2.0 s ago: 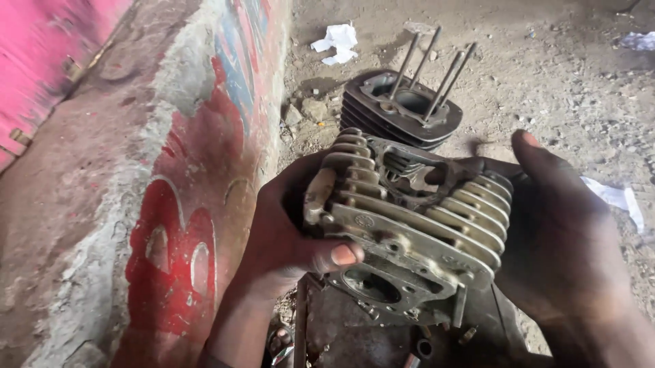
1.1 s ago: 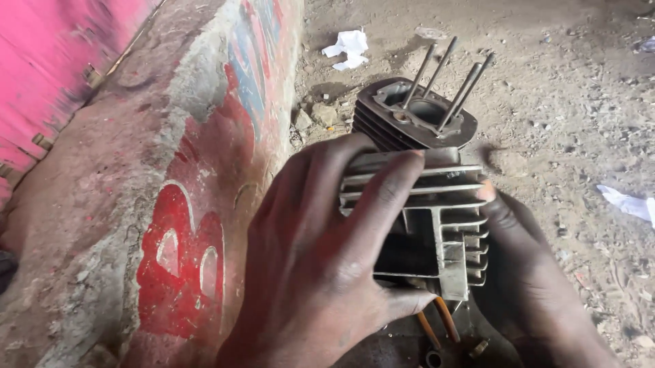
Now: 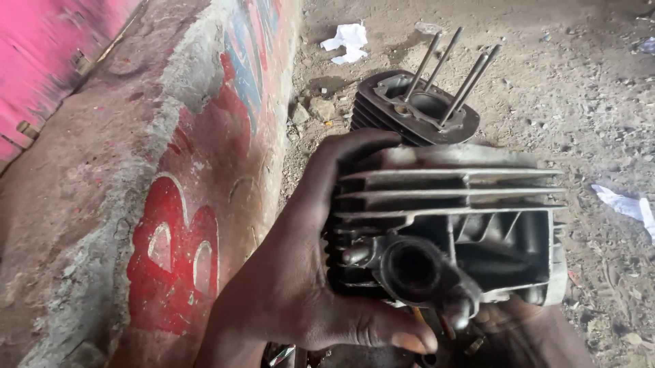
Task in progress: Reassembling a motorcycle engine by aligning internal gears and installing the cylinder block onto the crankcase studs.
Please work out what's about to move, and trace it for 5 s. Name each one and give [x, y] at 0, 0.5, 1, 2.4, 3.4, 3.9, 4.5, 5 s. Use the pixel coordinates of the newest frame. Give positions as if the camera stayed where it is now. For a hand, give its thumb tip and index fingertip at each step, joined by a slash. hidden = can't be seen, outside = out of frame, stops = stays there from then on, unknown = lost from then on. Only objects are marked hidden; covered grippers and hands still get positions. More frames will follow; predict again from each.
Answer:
finned cylinder head: [445, 227] [395, 214] [389, 212] [342, 221] [300, 215] [314, 209] [316, 214] [303, 199]
left hand: [401, 343]/[394, 140] [344, 227]/[340, 168] [426, 238]/[384, 173] [323, 310]/[291, 150] [176, 178]/[225, 122] [224, 184]/[237, 157] [226, 178]/[243, 165] [213, 180]/[229, 168]
right hand: [528, 254]/[467, 227] [542, 179]/[468, 160] [458, 247]/[429, 167] [489, 186]/[409, 166] [363, 258]/[390, 175] [382, 246]/[394, 176] [387, 270]/[400, 188] [375, 231]/[389, 161]

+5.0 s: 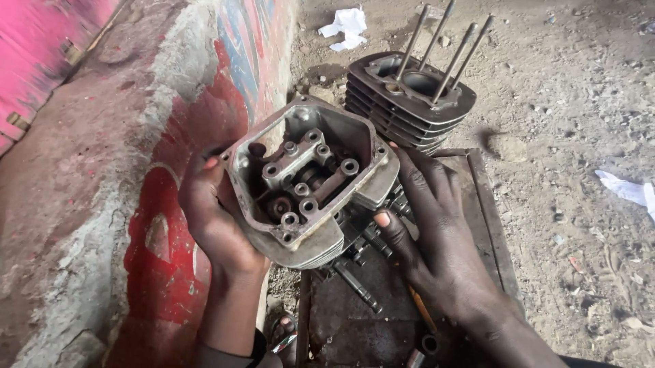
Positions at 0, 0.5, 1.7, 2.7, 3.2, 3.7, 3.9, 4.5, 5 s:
finned cylinder head: [307, 184] [311, 189] [296, 179] [322, 194] [321, 190] [314, 189] stops
spark plug: hidden [480, 336] [480, 327] [375, 218] [373, 216] [338, 225] stops
left hand: [215, 165]/[231, 154] [215, 157]/[245, 161] [223, 152]/[242, 141] [237, 165]/[251, 174] [236, 160]/[246, 181] [232, 149]/[240, 159] [232, 149]/[239, 167] [230, 147]/[242, 157] [231, 146]/[246, 154]
right hand: [380, 216]/[395, 145] [451, 241]/[447, 241] [487, 347]/[482, 336] [385, 240]/[388, 226] [390, 235]/[388, 221] [363, 226]/[361, 215] [359, 229]/[360, 216] [349, 230]/[353, 221] [351, 235]/[354, 224]

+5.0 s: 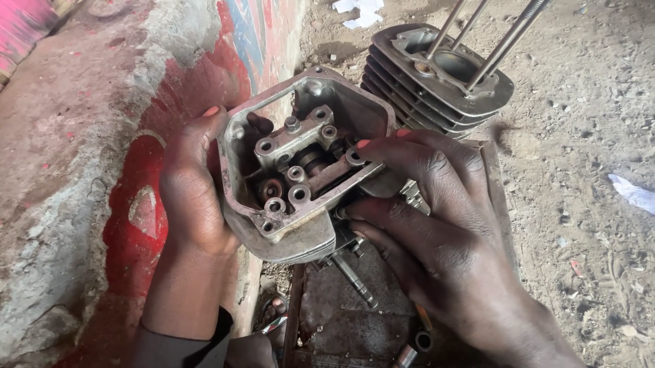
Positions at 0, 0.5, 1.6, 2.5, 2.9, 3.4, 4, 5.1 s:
finned cylinder head: [311, 166] [311, 166] [314, 167] [314, 166] [313, 167] [313, 167] [310, 171] [405, 212]
spark plug: [341, 213] [342, 213] [346, 219] hidden hidden hidden [465, 310] [465, 310]
left hand: [220, 113]/[237, 123] [220, 112]/[246, 119] [221, 115]/[231, 130] [218, 112]/[247, 118] [217, 112]/[240, 123] [220, 113]/[235, 129] [217, 113]/[246, 122] [289, 135]/[321, 132]
right hand: [350, 225]/[355, 212] [355, 221]/[358, 208] [366, 223]/[358, 231] [351, 230]/[348, 213] [353, 219]/[350, 212] [376, 227]/[339, 218] [406, 220]/[438, 156] [504, 292]/[523, 198]

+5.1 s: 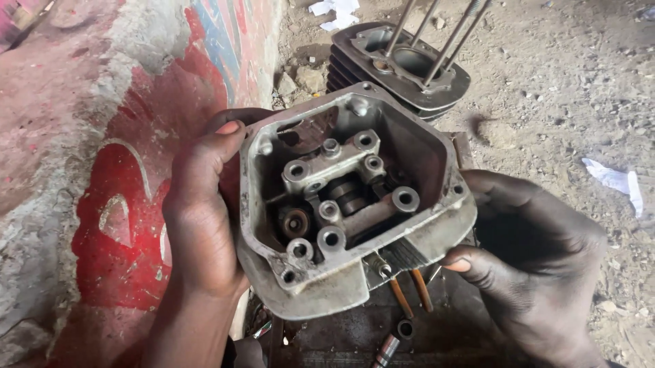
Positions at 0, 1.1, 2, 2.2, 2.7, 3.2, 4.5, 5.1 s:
finned cylinder head: [353, 199] [452, 308] [419, 284] [418, 286] [416, 285] [414, 285] stops
spark plug: [383, 269] [383, 269] [383, 269] [383, 269] [434, 304] [427, 298] [429, 305] [427, 299]
left hand: [234, 132]/[267, 128] [413, 336]/[369, 269] [442, 347]/[381, 266] [439, 340]/[376, 276] [442, 339]/[380, 278] [438, 342]/[380, 277] [445, 342]/[386, 285] [440, 342]/[383, 278]
right hand: [450, 268]/[467, 180] [538, 324]/[495, 294] [468, 289]/[459, 276] [456, 296]/[456, 268] [438, 291]/[426, 281] [435, 286]/[434, 283] [435, 295]/[431, 281] [430, 296]/[428, 288]

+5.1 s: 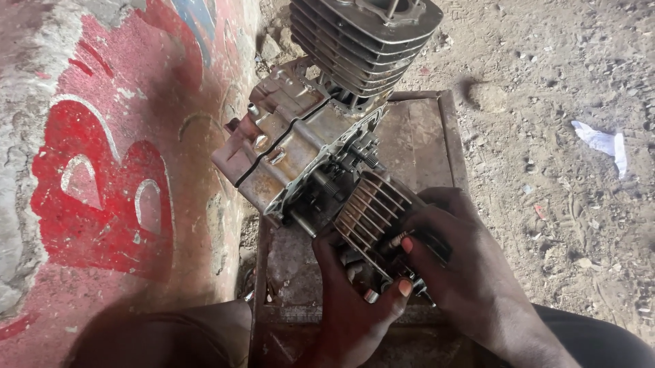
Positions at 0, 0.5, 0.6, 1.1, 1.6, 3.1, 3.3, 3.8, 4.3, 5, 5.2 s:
left hand: [407, 281]/[358, 228] [408, 281]/[357, 227] [407, 281]/[357, 228] [409, 281]/[358, 226] [409, 279]/[357, 229] [417, 291]/[361, 233] stops
right hand: [404, 243]/[403, 236] [403, 240]/[399, 233] [405, 239]/[400, 237] [404, 236]/[402, 238] [405, 239]/[404, 238] [409, 249]/[406, 230] [409, 255]/[408, 239] [416, 250]/[410, 246] [411, 252]/[410, 244] [408, 246]/[406, 232] [415, 248]/[409, 244]

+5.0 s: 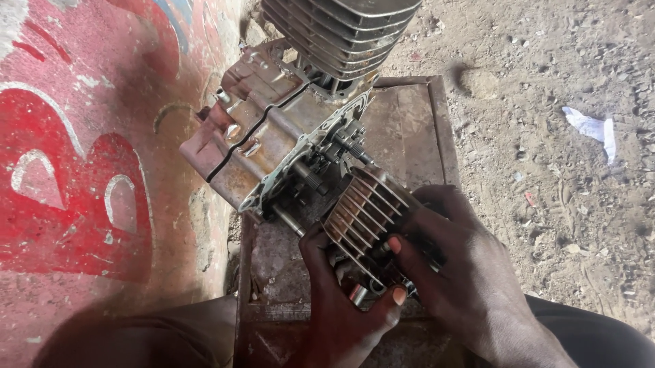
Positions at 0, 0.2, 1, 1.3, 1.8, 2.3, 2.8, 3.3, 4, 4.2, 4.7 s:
right hand: [392, 242]/[391, 226] [399, 245]/[394, 240] [403, 241]/[398, 236] [407, 240]/[400, 236] [403, 235]/[403, 243] [408, 237]/[401, 236] [409, 235]/[408, 236] [410, 236]/[404, 235] [406, 236]/[410, 239] stops

